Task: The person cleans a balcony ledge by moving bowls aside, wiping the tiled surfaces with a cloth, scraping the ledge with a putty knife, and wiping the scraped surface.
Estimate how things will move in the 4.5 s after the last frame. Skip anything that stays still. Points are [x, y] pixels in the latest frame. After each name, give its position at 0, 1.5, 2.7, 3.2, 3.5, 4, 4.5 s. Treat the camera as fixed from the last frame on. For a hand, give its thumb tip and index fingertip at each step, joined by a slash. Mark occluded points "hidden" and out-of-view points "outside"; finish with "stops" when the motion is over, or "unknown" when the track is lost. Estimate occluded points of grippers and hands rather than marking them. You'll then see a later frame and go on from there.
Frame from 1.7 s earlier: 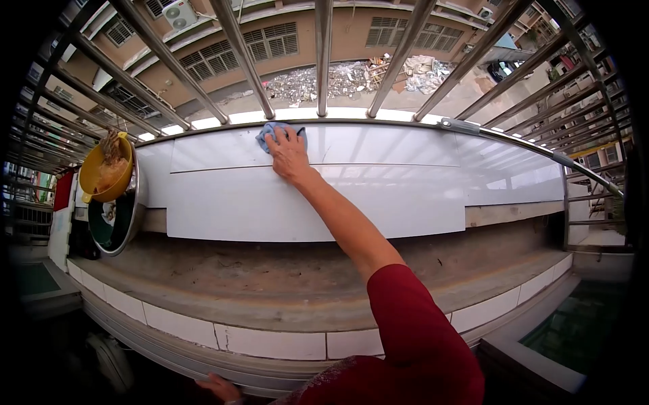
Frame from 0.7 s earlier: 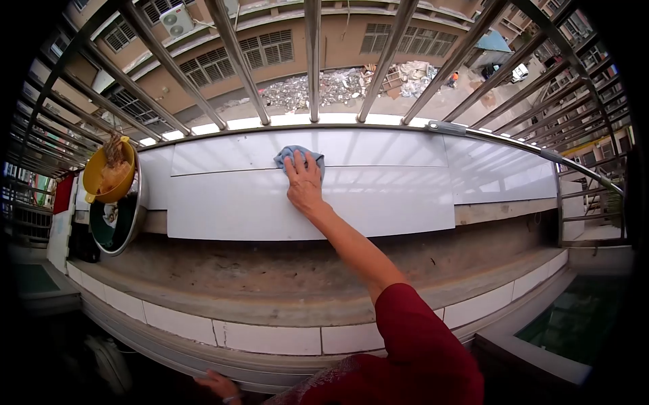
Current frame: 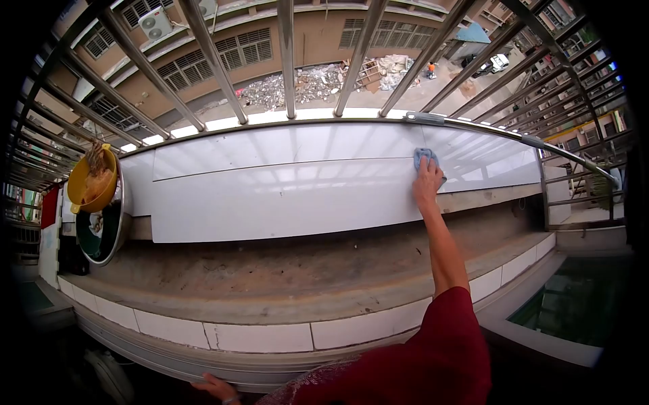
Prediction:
blue cleaning cloth: [426, 160] [281, 190] [386, 172] [356, 134] [242, 140] [145, 175] [204, 142]
left hand: [201, 373]/[190, 378] [202, 372]/[188, 378] [202, 372]/[191, 376] [211, 377]/[196, 380] [170, 390]/[171, 381] [149, 364]/[152, 356] [153, 358]/[151, 354]
right hand: [421, 177]/[423, 158] [294, 210]/[275, 193] [390, 193]/[385, 172] [340, 135]/[354, 123] [232, 151]/[237, 138] [155, 176]/[143, 173] [218, 144]/[205, 141]

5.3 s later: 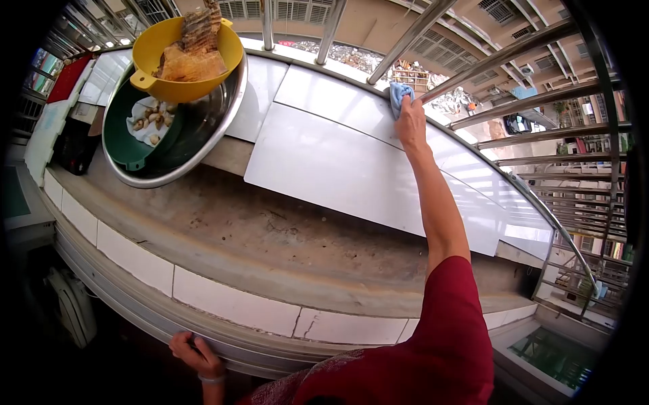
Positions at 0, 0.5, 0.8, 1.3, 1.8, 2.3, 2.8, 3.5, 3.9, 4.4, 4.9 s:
blue cleaning cloth: [402, 97] [386, 112] [287, 77] [267, 133] [284, 165] [503, 278] [443, 173] [453, 210] [408, 213] [409, 214] [439, 249]
left hand: [198, 340]/[191, 336] [198, 339]/[189, 334] [200, 340]/[188, 335] [201, 340]/[190, 337] [202, 338]/[191, 336] [198, 333]/[189, 333] [200, 335]/[191, 335] [205, 206]/[212, 211] [176, 163]/[196, 177] [165, 156]/[179, 153] [173, 182]/[174, 176]
right hand: [404, 114]/[402, 98] [381, 114]/[389, 115] [283, 86]/[291, 78] [272, 153]/[261, 144] [287, 184]/[278, 174] [503, 263]/[503, 265] [435, 183]/[441, 169] [446, 220]/[452, 211] [400, 233]/[410, 222] [400, 233]/[410, 216] [436, 260]/[444, 249]

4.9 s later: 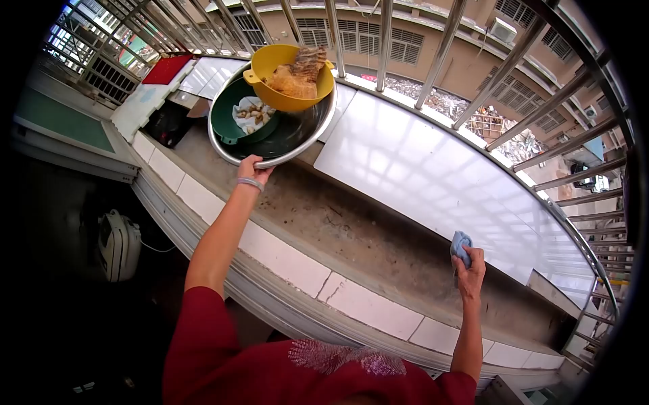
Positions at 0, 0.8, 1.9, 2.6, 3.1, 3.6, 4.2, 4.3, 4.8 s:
blue cleaning cloth: [460, 248] [510, 310] [459, 312] [311, 244] [276, 256] stops
steel basin holding yellow and green colanders: [273, 109] [443, 188] [449, 185] stops
left hand: [260, 156]/[261, 153] [397, 223]/[393, 219] [189, 313]/[193, 302] [257, 400]/[261, 398] [279, 399]/[281, 397] [275, 394]/[276, 391] [270, 395]/[270, 392] [256, 399]/[252, 396] outside
right hand: [457, 259]/[465, 248] [509, 311]/[514, 306] [461, 307]/[469, 296] [313, 253]/[312, 237] [282, 263]/[274, 253] stops

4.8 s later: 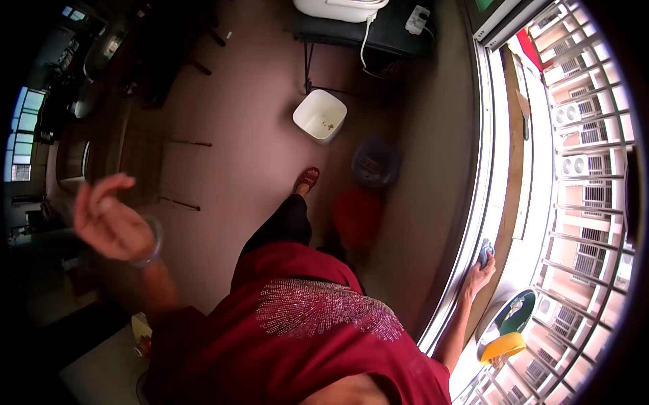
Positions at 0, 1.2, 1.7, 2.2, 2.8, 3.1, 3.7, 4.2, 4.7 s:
blue cleaning cloth: [486, 254] [485, 267] [489, 264] [540, 240] [530, 213] [546, 239] [545, 204] [538, 218] [539, 199]
left hand: [108, 199]/[87, 177] [319, 63]/[324, 58] [489, 74]/[495, 70] [500, 77]/[503, 74] stops
right hand: [481, 262]/[488, 253] [477, 271]/[487, 269] [479, 270]/[490, 265] [536, 243]/[542, 242] [526, 226]/[531, 214] [540, 242]/[548, 237] [539, 202]/[547, 197] [531, 223]/[538, 215] [531, 202]/[541, 196]

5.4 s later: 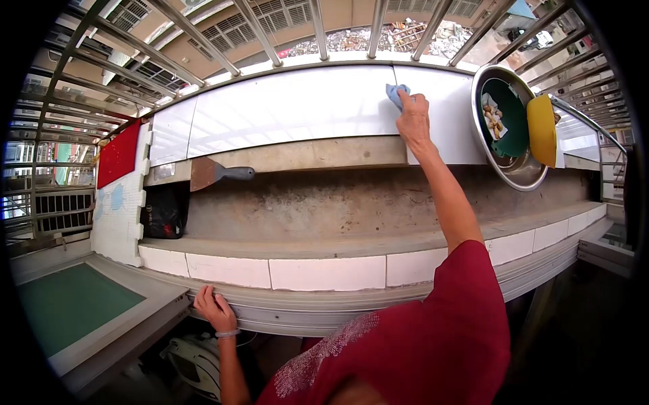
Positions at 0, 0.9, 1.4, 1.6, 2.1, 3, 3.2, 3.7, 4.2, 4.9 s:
blue cleaning cloth: [396, 95] [349, 127] [398, 96] [272, 117] [400, 81] [217, 113] [338, 79] [220, 121] [298, 103] [384, 69]
right hand: [407, 112]/[401, 92] [354, 146]/[348, 130] [390, 104]/[395, 96] [267, 127]/[268, 118] [394, 87]/[400, 79] [235, 115]/[215, 111] [335, 89]/[339, 73] [226, 130]/[214, 123] [292, 114]/[292, 102] [384, 85]/[386, 72]

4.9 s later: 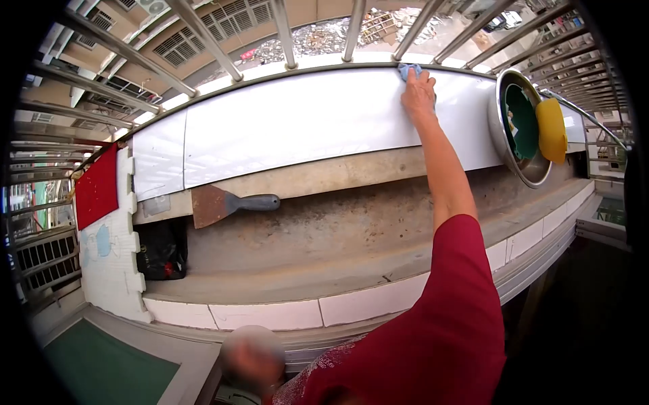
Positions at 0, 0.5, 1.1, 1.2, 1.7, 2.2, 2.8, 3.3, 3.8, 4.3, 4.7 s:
blue cleaning cloth: [411, 73] [244, 98] [201, 168] [221, 170] [417, 125] [413, 97] [253, 129] [417, 87] [228, 106] [406, 75] [227, 106]
right hand: [410, 89]/[413, 75] [243, 111]/[238, 99] [221, 177]/[195, 183] [245, 179]/[216, 185] [425, 145]/[416, 125] [426, 99]/[430, 107] [254, 147]/[242, 139] [408, 98]/[416, 81] [231, 120]/[223, 112] [398, 87]/[402, 74] [228, 122]/[220, 109]

